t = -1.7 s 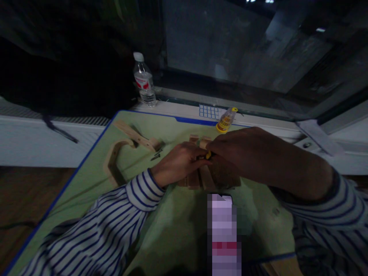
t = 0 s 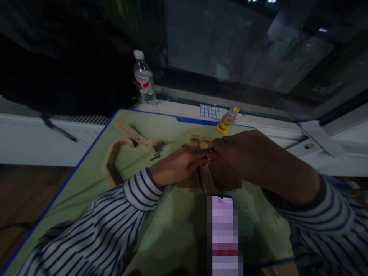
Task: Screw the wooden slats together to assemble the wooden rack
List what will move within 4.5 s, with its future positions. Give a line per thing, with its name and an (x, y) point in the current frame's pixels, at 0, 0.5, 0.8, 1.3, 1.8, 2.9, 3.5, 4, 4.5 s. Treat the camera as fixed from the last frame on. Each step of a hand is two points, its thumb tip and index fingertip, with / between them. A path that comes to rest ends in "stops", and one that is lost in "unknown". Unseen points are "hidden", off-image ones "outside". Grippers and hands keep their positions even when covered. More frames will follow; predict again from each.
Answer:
left hand: (208, 161)/(217, 163) (208, 162)/(204, 159) (207, 161)/(209, 160) (209, 162)/(216, 160) (208, 160)/(209, 157) (208, 162)/(208, 158) (211, 164)/(212, 156) (208, 161)/(213, 158) (211, 164)/(214, 161)
right hand: (219, 155)/(217, 156) (212, 155)/(201, 151) (216, 155)/(208, 155) (217, 153)/(212, 153) (216, 153)/(207, 153) (214, 154)/(206, 155) (219, 155)/(218, 160) (216, 157)/(210, 159) (221, 155)/(216, 157)

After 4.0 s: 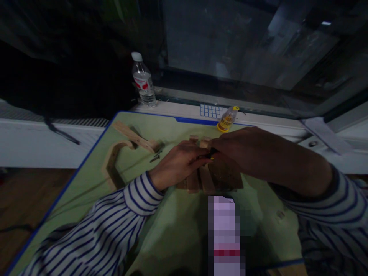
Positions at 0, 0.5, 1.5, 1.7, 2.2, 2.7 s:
yellow and black screwdriver: (212, 153) (212, 153) (213, 157) (213, 158) (212, 158) (239, 148)
left hand: (210, 161)/(215, 157) (213, 164)/(217, 160) (210, 161)/(221, 161) (210, 160)/(222, 160) (209, 161)/(223, 159) (201, 151)/(209, 140)
right hand: (218, 155)/(212, 158) (224, 154)/(218, 156) (221, 155)/(219, 156) (222, 152)/(220, 156) (217, 153)/(217, 154) (250, 156)/(242, 149)

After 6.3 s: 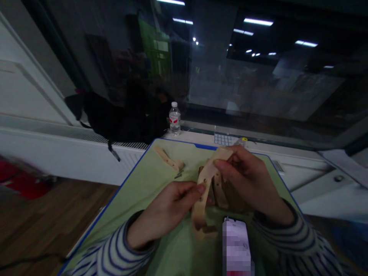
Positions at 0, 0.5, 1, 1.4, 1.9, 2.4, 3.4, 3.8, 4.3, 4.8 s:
curved wooden hook slat: (206, 184) (240, 183) (237, 186) (231, 186) (230, 183) (229, 182) (255, 163) (244, 156) (238, 162) (235, 175)
left hand: (204, 186)/(204, 203) (243, 183)/(240, 177) (221, 154)/(218, 150) (232, 166)/(234, 166) (233, 159)/(236, 162) (230, 158)/(233, 162) (243, 182)/(249, 165) (230, 157)/(233, 153) (232, 148)/(233, 136) (232, 155)/(234, 155)
right hand: (219, 166)/(219, 160) (253, 173)/(255, 152) (237, 167)/(235, 157) (230, 171)/(229, 158) (239, 219)/(238, 194) (236, 215)/(232, 196) (262, 171)/(269, 164) (258, 166)/(261, 153) (236, 192)/(239, 171) (239, 208)/(238, 190)

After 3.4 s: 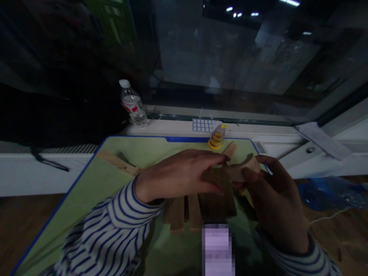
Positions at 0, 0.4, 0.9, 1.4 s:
curved wooden hook slat: (237, 168) (222, 157) (215, 165) (213, 177)
left hand: (223, 190)/(230, 164) (205, 159)/(210, 151) (207, 146)/(209, 127) (209, 151)/(213, 149)
right hand: (246, 176)/(254, 164) (241, 167)/(244, 149) (216, 200)/(218, 176) (219, 216)/(218, 196)

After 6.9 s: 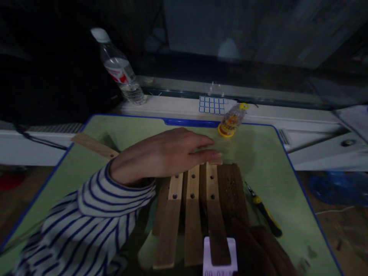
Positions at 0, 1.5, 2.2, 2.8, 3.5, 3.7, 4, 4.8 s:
small dark screw: hidden hidden hidden (136, 186) hidden hidden hidden (214, 181)
left hand: (219, 155)/(211, 153) (141, 169)/(145, 171) (149, 166)/(153, 166) (143, 175)/(149, 174) (199, 213)/(207, 211) (213, 210)/(219, 207) (201, 172)/(207, 149) (189, 150)/(192, 141)
right hand: (228, 253)/(228, 229) outside (176, 250)/(161, 238) outside (224, 237)/(220, 212) (231, 227)/(233, 206) (258, 182)/(255, 167) (224, 168)/(217, 165)

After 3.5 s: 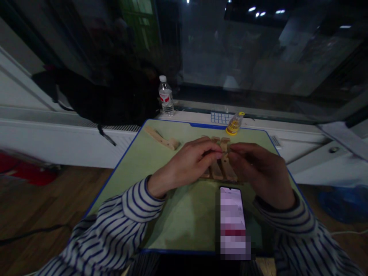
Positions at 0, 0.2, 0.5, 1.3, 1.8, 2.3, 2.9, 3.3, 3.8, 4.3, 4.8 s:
small dark screw: (225, 153) (232, 150) (245, 143) (225, 151) stops
left hand: (219, 154)/(223, 157) (226, 152)/(229, 155) (221, 133)/(222, 127) (209, 136)/(210, 132) (210, 136)/(210, 133) (210, 135)/(210, 133) (212, 138)/(212, 139) (213, 157)/(217, 161) (216, 165)/(226, 161) (217, 165)/(226, 163) (219, 165)/(226, 165)
right hand: (232, 158)/(230, 150) (235, 152)/(236, 148) (249, 144)/(248, 141) (230, 154)/(225, 154) (228, 155)/(224, 155) (228, 156)/(224, 155) (231, 156)/(227, 153) (261, 168)/(258, 163) (279, 197)/(277, 190) (271, 204)/(275, 193) (270, 192)/(272, 187)

